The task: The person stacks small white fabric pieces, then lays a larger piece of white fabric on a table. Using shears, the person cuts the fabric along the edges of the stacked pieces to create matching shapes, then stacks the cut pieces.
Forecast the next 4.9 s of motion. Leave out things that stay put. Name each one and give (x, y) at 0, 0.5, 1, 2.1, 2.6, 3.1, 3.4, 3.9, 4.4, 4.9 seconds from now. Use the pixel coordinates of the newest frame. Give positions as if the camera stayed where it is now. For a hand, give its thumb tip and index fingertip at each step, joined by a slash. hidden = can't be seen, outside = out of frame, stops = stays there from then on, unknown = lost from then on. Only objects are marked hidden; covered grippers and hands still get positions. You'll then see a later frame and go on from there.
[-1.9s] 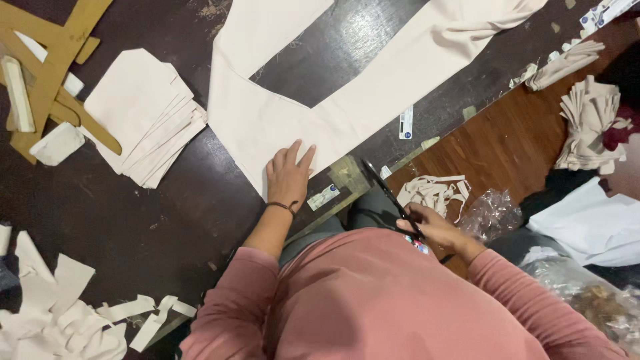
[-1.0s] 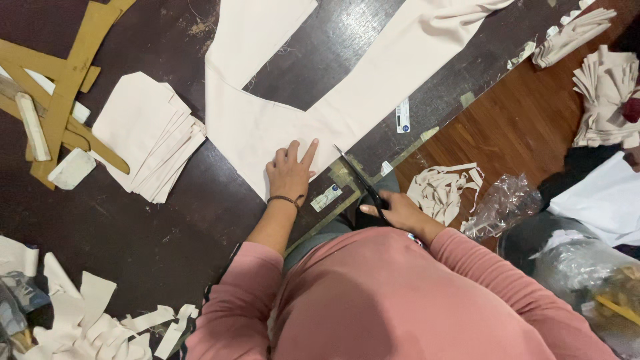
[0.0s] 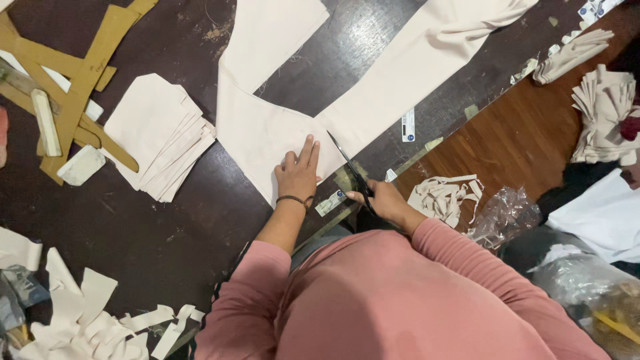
black shears: (353, 170) (363, 148) (364, 141) (333, 112) (324, 116) (317, 122) (306, 130) (299, 136) (284, 146) (268, 153)
left hand: (319, 183)/(317, 149) (318, 183)/(316, 149) (317, 186)/(317, 150) (320, 188)/(309, 158) (323, 187)/(303, 159) stops
right hand: (347, 198)/(367, 205) (363, 176)/(385, 172) (375, 171)/(391, 163) (364, 124)/(368, 107) (357, 126)/(360, 107) (349, 131)/(352, 113) (339, 140)/(343, 120) (331, 146)/(333, 125) (314, 156)/(319, 136) (303, 151)/(302, 145)

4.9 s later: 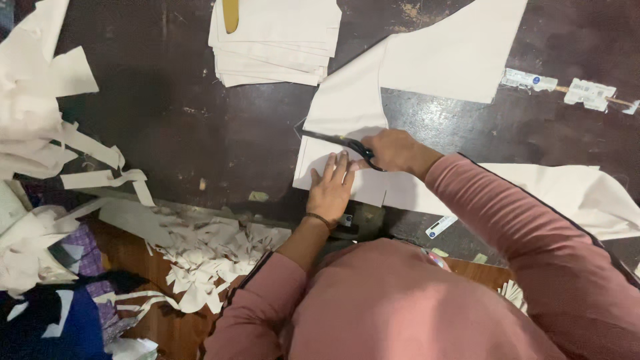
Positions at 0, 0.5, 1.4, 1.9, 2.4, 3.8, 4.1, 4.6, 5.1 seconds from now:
black shears: (345, 142) (348, 216) (294, 221) (297, 215) (300, 196) (259, 176) stops
small white fabric template: (346, 172) (346, 172) (346, 172) (346, 172) (346, 172) (350, 170) (324, 172) (340, 169) (328, 180)
small white fabric piece: hidden hidden hidden hidden hidden hidden hidden (308, 163) (299, 8)
thin white fabric scrap: hidden hidden (308, 155) (307, 157) (307, 158) (236, 134) (231, 144) stops
left hand: (347, 188)/(352, 170) (281, 185)/(281, 178) (295, 189)/(289, 175) (294, 190)/(287, 174) (293, 189)/(287, 173) (225, 175)/(227, 166) (274, 170)/(280, 174) (292, 158)/(296, 155) (272, 137)/(274, 143)
right hand: (368, 169)/(369, 162) (331, 252)/(352, 249) (271, 241)/(280, 253) (275, 232)/(283, 247) (277, 216)/(284, 234) (296, 197)/(301, 197) (284, 187)/(289, 183) (348, 193)/(350, 190) (298, 208)/(301, 199)

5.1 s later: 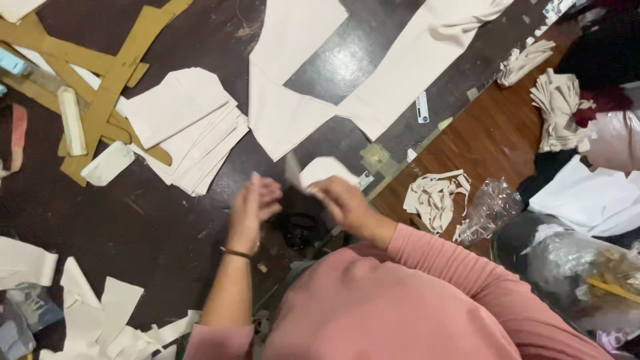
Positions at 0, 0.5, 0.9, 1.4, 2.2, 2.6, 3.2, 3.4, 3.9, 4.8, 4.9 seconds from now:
small white fabric template: (323, 172) (293, 196) (293, 196) (290, 198) (315, 180) (392, 121) (385, 101) (384, 102) (385, 101) (390, 98) (392, 98)
left hand: (256, 181)/(264, 186) (276, 211)/(253, 200) (392, 129)/(376, 104) (277, 202)/(259, 197) (325, 182)/(309, 180) (382, 138)/(369, 139) (375, 135)/(369, 136) (372, 137)/(366, 138) (373, 137)/(367, 138) (355, 111)/(356, 115) (356, 109)/(356, 112)
right hand: (320, 200)/(316, 194) (412, 99)/(408, 95) (420, 60)/(415, 55) (423, 80)/(420, 77) (375, 154)/(362, 158) (416, 96)/(414, 93) (416, 75)/(416, 74) (416, 74)/(417, 73) (419, 75)/(421, 72) (414, 74)/(405, 62) (414, 75)/(405, 63)

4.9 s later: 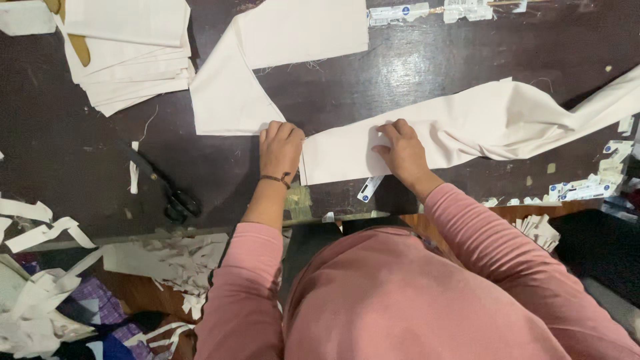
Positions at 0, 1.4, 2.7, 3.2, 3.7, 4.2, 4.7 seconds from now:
large white fabric: (400, 130) (400, 130) (355, 135) (339, 133) stops
small white fabric template: (347, 156) (374, 151) (291, 164) (283, 165) (304, 161) stops
left hand: (303, 142)/(301, 146) (327, 172)/(326, 149) (251, 185)/(240, 159) (250, 188)/(241, 176) (273, 186)/(260, 171) (277, 182)/(263, 170) (270, 179)/(262, 165)
right hand: (380, 153)/(381, 135) (414, 162)/(420, 144) (450, 116)/(451, 108) (327, 172)/(332, 158) (348, 162)/(354, 147) (356, 164)/(363, 151) (357, 164)/(364, 151)

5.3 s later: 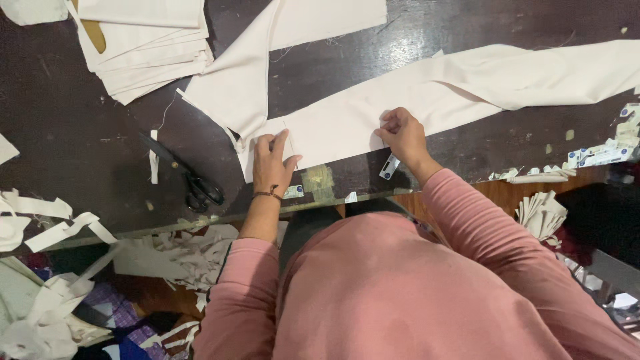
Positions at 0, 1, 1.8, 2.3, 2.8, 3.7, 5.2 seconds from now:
black shears: (187, 174) (187, 174) (187, 174) (187, 174) (187, 174) (187, 174) (386, 195)
left hand: (301, 163)/(287, 138) (281, 128)/(278, 119) (288, 143)/(284, 135) (292, 135)/(283, 131) (287, 131)/(283, 131) (283, 135)/(279, 134) (362, 154)/(362, 143)
right hand: (379, 139)/(385, 126) (381, 104)/(378, 96) (382, 107)/(382, 103) (375, 116)/(377, 112) (374, 115)/(376, 111) (374, 115)/(377, 111) (382, 229)/(389, 229)

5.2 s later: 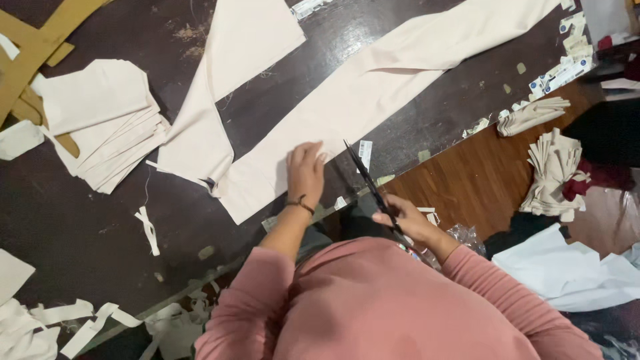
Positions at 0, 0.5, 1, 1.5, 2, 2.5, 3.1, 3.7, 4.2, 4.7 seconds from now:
black shears: (375, 192) (367, 182) (367, 181) (361, 172) (354, 161) (351, 154) (343, 132) (364, 150) (364, 153) (366, 144)
left hand: (328, 161)/(325, 152) (332, 162)/(326, 134) (333, 163)/(327, 133) (331, 164)/(327, 134) (332, 164)/(326, 132) (332, 164)/(326, 132) (329, 168)/(327, 135) (332, 184)/(327, 151) (332, 182)/(326, 149) (333, 177)/(322, 150)
right hand: (372, 223)/(381, 221) (367, 207)/(378, 205) (368, 206)/(382, 208) (358, 194)/(374, 199) (348, 181)/(366, 188) (345, 173)/(362, 178) (337, 151)/(353, 157) (378, 175)/(397, 165) (390, 174)/(393, 166) (378, 164)/(394, 155)

